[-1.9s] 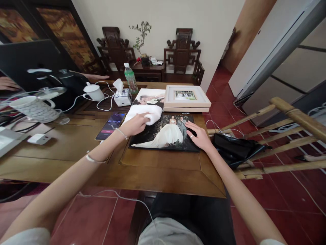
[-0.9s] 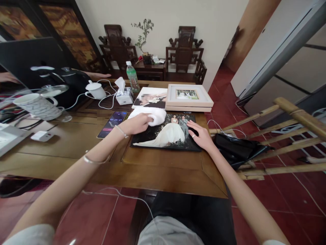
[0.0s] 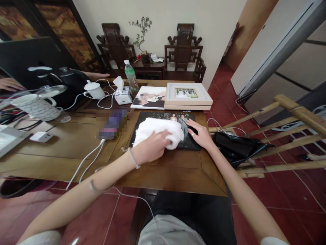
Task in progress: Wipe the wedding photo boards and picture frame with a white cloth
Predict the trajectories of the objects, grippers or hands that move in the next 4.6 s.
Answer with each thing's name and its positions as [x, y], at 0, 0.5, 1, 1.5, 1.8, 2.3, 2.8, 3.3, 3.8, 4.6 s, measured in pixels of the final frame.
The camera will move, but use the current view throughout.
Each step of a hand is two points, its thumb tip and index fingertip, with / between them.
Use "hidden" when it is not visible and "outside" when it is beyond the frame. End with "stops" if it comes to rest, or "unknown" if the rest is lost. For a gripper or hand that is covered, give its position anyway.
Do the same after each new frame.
white folded cloth: [158, 132] [163, 128] [166, 125] [166, 124] [164, 143] [168, 122] [175, 148] [175, 113] [161, 115] [177, 133]
left hand: [161, 145]/[169, 148] [166, 142]/[175, 143] [172, 137]/[180, 139] [173, 135]/[178, 137] [168, 160]/[175, 163] [175, 134]/[181, 134] [181, 167]/[186, 170] [183, 120]/[185, 124] [170, 122]/[172, 126] [186, 147]/[190, 148]
right hand: [188, 129]/[183, 123] [189, 129]/[184, 123] [189, 129]/[183, 123] [188, 129]/[184, 123] [188, 129]/[183, 123] [193, 129]/[187, 122] [196, 124]/[188, 121] [190, 130]/[185, 126] [190, 131]/[184, 126] [197, 124]/[192, 117]

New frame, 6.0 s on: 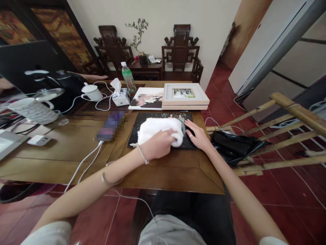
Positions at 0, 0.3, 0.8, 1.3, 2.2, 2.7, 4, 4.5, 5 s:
white folded cloth: [160, 131] [156, 116] [156, 145] [152, 112] [144, 111] [139, 138] [135, 145] [144, 115] [147, 148]
left hand: [167, 143]/[173, 146] [162, 125]/[167, 129] [159, 163]/[165, 167] [154, 121]/[156, 125] [143, 119]/[142, 121] [136, 151]/[141, 159] [130, 162]/[134, 172] [146, 123]/[152, 127] [147, 167]/[158, 172]

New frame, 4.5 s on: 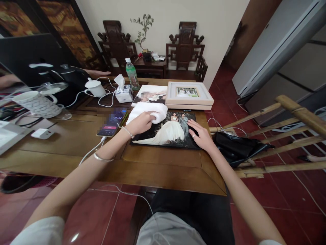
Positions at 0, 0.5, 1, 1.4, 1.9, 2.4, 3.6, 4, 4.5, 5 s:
white folded cloth: [147, 112] [150, 146] [157, 114] [158, 136] [164, 122] [164, 134] [166, 146] [165, 127] [176, 145] [167, 115]
left hand: [148, 121]/[154, 125] [149, 165]/[160, 171] [160, 122]/[165, 125] [160, 152]/[167, 155] [170, 131]/[176, 134] [171, 151]/[176, 151] [173, 166]/[177, 166] [173, 139]/[179, 140] [187, 164]/[188, 164] [176, 122]/[179, 126]

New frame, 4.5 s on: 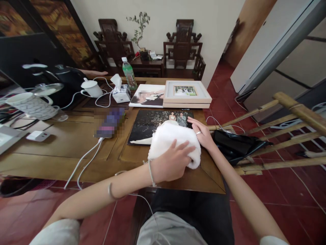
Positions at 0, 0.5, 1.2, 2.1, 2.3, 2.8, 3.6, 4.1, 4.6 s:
white folded cloth: [174, 144] [165, 115] [159, 125] [162, 134] [163, 154] [166, 113] [163, 127] [162, 133] [159, 125]
left hand: [185, 163]/[187, 163] [174, 121]/[177, 125] [167, 136]/[172, 136] [172, 150]/[176, 149] [175, 175]/[177, 172] [172, 123]/[176, 127] [171, 137]/[174, 140] [172, 148]/[173, 149] [167, 135]/[169, 140]
right hand: [193, 124]/[186, 121] [188, 129]/[183, 125] [188, 130]/[182, 120] [185, 128]/[182, 119] stops

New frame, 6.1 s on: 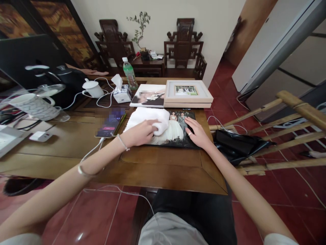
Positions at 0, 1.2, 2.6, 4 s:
white folded cloth: [147, 121] [142, 125] [139, 145] [162, 118]
left hand: [151, 131]/[155, 136] [145, 134]/[148, 139] [137, 162]/[142, 170] [170, 126]/[175, 130]

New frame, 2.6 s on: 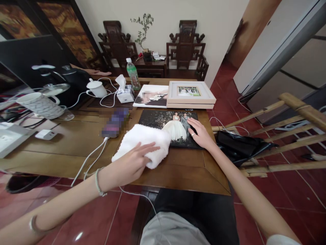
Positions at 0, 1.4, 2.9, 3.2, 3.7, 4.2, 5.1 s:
white folded cloth: [143, 144] [166, 118] hidden [164, 144] [175, 129] [171, 123] [163, 113]
left hand: [141, 161]/[145, 169] [174, 126]/[178, 130] unknown
right hand: [189, 129]/[184, 121] [189, 129]/[185, 120] [189, 129]/[185, 121] [188, 129]/[184, 120] [195, 123]/[190, 115] [188, 129]/[183, 122] [188, 129]/[183, 122]

